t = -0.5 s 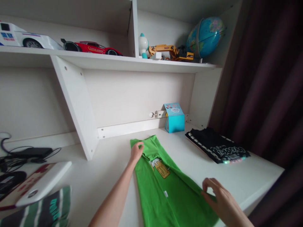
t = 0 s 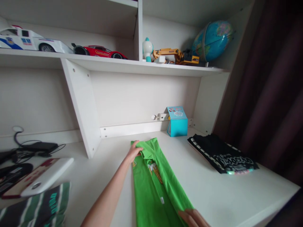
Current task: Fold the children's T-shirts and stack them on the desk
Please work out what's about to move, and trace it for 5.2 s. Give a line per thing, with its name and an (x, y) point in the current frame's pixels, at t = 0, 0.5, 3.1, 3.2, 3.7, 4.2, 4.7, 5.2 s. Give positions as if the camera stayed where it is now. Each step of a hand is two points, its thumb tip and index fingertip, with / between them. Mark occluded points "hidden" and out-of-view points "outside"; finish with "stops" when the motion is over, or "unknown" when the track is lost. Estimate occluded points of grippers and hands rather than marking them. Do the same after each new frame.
bright green T-shirt: (154, 182) (154, 177) (165, 198) (166, 183) (154, 170) (156, 144) (168, 169) (168, 179)
left hand: (143, 149)/(140, 141) (144, 150)/(144, 145) (148, 197)/(148, 198) (147, 170)/(146, 171) (138, 156)/(135, 154) (140, 136)/(140, 132) (151, 182)/(153, 173) (156, 165)/(155, 166)

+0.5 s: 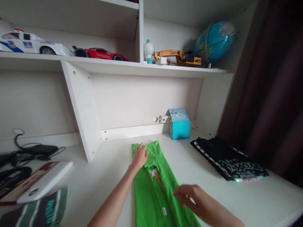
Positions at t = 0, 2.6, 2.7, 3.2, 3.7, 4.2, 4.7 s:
bright green T-shirt: (155, 183) (167, 208) (168, 190) (155, 175) (157, 148) (170, 175) (170, 186)
left hand: (144, 154)/(145, 148) (149, 208)/(149, 208) (148, 176)/(147, 177) (138, 160)/(135, 158) (141, 139)/(141, 135) (152, 189)/(155, 179) (157, 170)/(156, 170)

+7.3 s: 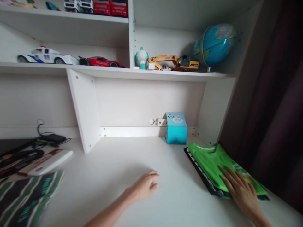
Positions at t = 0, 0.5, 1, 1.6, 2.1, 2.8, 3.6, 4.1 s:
bright green T-shirt: (220, 168) (203, 176) stops
gray and green striped T-shirt: (26, 201) (2, 213) (85, 202) (134, 194) (145, 207) (152, 202) (144, 224) (135, 220)
left hand: (157, 185)/(162, 176) (44, 194)/(42, 202) (110, 197)/(115, 199) (120, 169)/(121, 169) (141, 198)/(145, 189) outside/(151, 211) (120, 194)/(124, 202) (82, 173)/(87, 174)
right hand: (224, 182)/(221, 169) (234, 186)/(236, 176) (226, 186)/(227, 177) (158, 189)/(154, 184) (164, 182)/(156, 180) (172, 187)/(158, 182) (205, 166)/(202, 157) unknown

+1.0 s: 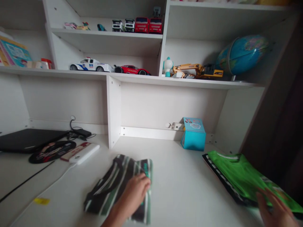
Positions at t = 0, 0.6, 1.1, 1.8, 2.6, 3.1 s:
gray and green striped T-shirt: (122, 188) (161, 189) (177, 201) (181, 199) (194, 209) (182, 206)
left hand: (145, 186)/(149, 189) (146, 165)/(147, 165) (176, 190)/(177, 185) (179, 223)/(181, 205) (163, 183)/(164, 190) (137, 160)/(135, 163)
right hand: (255, 196)/(255, 188) (185, 187)/(180, 183) (191, 182)/(183, 179) (197, 189)/(183, 182) (250, 166)/(243, 159) unknown

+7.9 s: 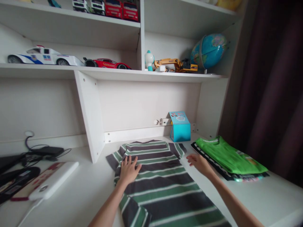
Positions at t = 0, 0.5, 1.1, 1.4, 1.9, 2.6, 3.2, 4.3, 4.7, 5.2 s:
gray and green striped T-shirt: (159, 182) (156, 182) (158, 182) (159, 182) (158, 182) (158, 177) (154, 177) (157, 174) (154, 174) (148, 176)
right hand: (189, 159)/(187, 163) (178, 150)/(179, 151) (174, 155)/(173, 149) (174, 157)/(172, 156) (171, 160)/(169, 159) (193, 152)/(193, 150) (161, 161)/(162, 153) (142, 219)/(139, 211) (146, 195)/(144, 183) (159, 201)/(159, 181)

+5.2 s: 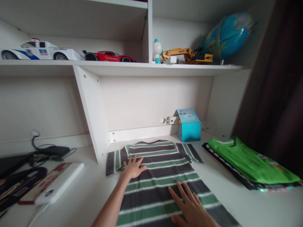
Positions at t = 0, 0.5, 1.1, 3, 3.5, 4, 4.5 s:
gray and green striped T-shirt: (161, 182) (161, 182) (161, 182) hidden (173, 185) (173, 184) (169, 180)
left hand: (147, 165)/(143, 157) (145, 162)/(142, 155) (134, 166)/(129, 157) unknown
right hand: (171, 211)/(169, 187) (168, 186)/(168, 170) (169, 167)/(171, 157) unknown

